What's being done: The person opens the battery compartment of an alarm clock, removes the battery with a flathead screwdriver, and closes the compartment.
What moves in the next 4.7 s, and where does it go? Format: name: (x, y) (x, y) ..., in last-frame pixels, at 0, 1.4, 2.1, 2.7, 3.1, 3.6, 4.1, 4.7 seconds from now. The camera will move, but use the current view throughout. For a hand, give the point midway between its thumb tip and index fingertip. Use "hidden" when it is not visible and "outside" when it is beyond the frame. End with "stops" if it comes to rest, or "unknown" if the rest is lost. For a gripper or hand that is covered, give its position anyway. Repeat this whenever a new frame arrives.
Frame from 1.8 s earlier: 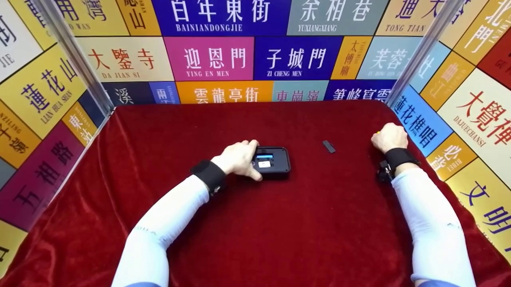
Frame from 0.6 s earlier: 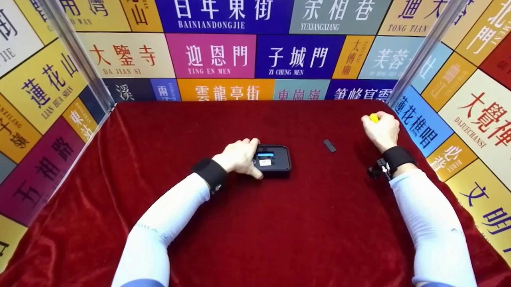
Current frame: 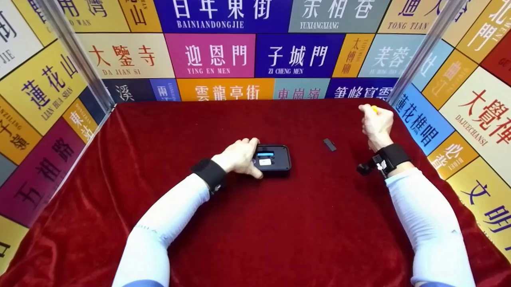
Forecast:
yellow-handled screwdriver: (374, 111) (342, 117) (326, 121) (312, 125) (303, 127) (290, 131) (283, 133) (276, 134)
right hand: (366, 108) (345, 107) (330, 107) (318, 109) (309, 112) (295, 115) (287, 118) (279, 121)

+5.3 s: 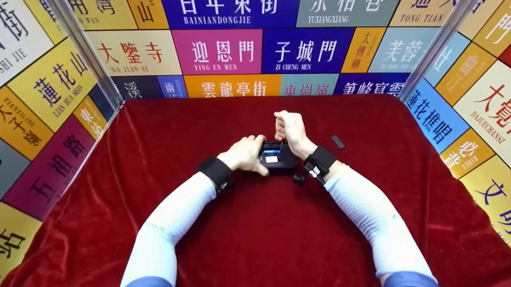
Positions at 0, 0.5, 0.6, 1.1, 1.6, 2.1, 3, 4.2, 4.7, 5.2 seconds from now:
yellow-handled screwdriver: (283, 137) (286, 139) (287, 140) (295, 142) (296, 144) (300, 140) (311, 124) (338, 118) (351, 117) (358, 127)
right hand: (286, 117) (296, 116) (299, 115) (317, 120) (320, 126) (321, 124) (326, 105) (343, 98) (361, 111) (365, 125)

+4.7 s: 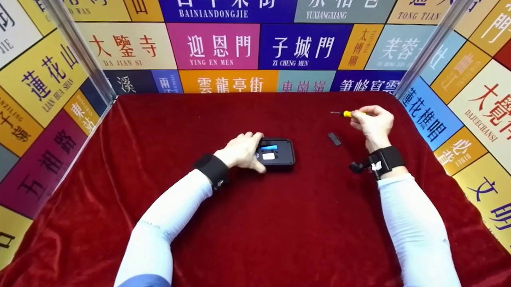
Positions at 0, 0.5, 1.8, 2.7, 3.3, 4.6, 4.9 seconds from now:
yellow-handled screwdriver: (348, 114) (355, 125) (354, 136) stops
right hand: (358, 109) (362, 122) (358, 134) (313, 133) (292, 136) (276, 145) (277, 141)

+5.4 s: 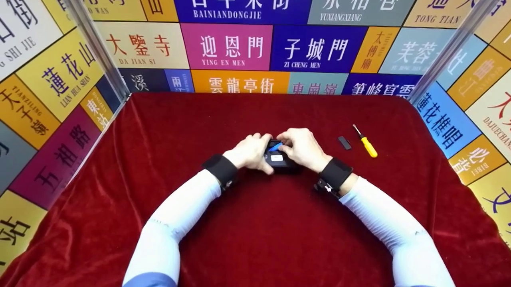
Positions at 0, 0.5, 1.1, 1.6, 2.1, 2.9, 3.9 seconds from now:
blue battery: (275, 147) (275, 148) (280, 144) (295, 137) (310, 132) (320, 138) (322, 144)
right hand: (283, 140) (287, 144) (293, 141) (306, 134) (319, 129) (331, 134) (332, 141)

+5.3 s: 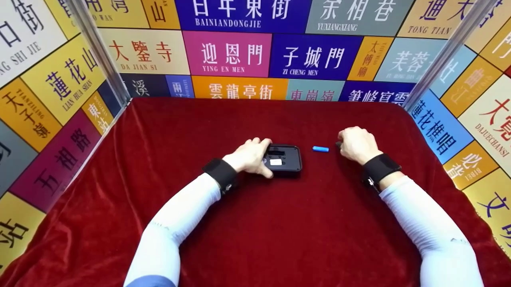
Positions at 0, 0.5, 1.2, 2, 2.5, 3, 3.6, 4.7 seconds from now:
black battery cover: (339, 145) (340, 146) (338, 146) (334, 143) (322, 139) (311, 141) (290, 145) (275, 150)
right hand: (346, 140) (351, 145) (347, 142) (343, 138) (332, 134) (319, 133) (299, 137) (282, 143)

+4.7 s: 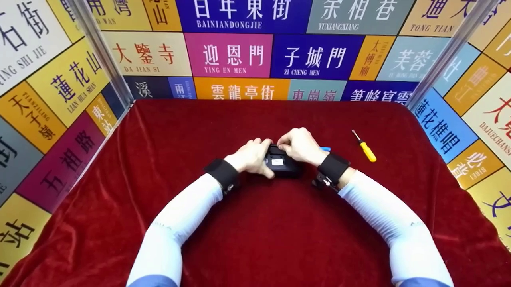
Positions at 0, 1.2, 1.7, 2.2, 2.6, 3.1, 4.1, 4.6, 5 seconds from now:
black alarm clock: (280, 160) (281, 160) (281, 160) (280, 160) (279, 160) (280, 159) (280, 156) (278, 154) (276, 150)
left hand: (276, 157) (276, 157) (276, 157) (276, 157) (277, 156) (275, 156) (275, 153) (273, 144) (272, 142)
right hand: (283, 143) (282, 145) (282, 147) (281, 151) (281, 153) (285, 157) (296, 155) (296, 152) (293, 151)

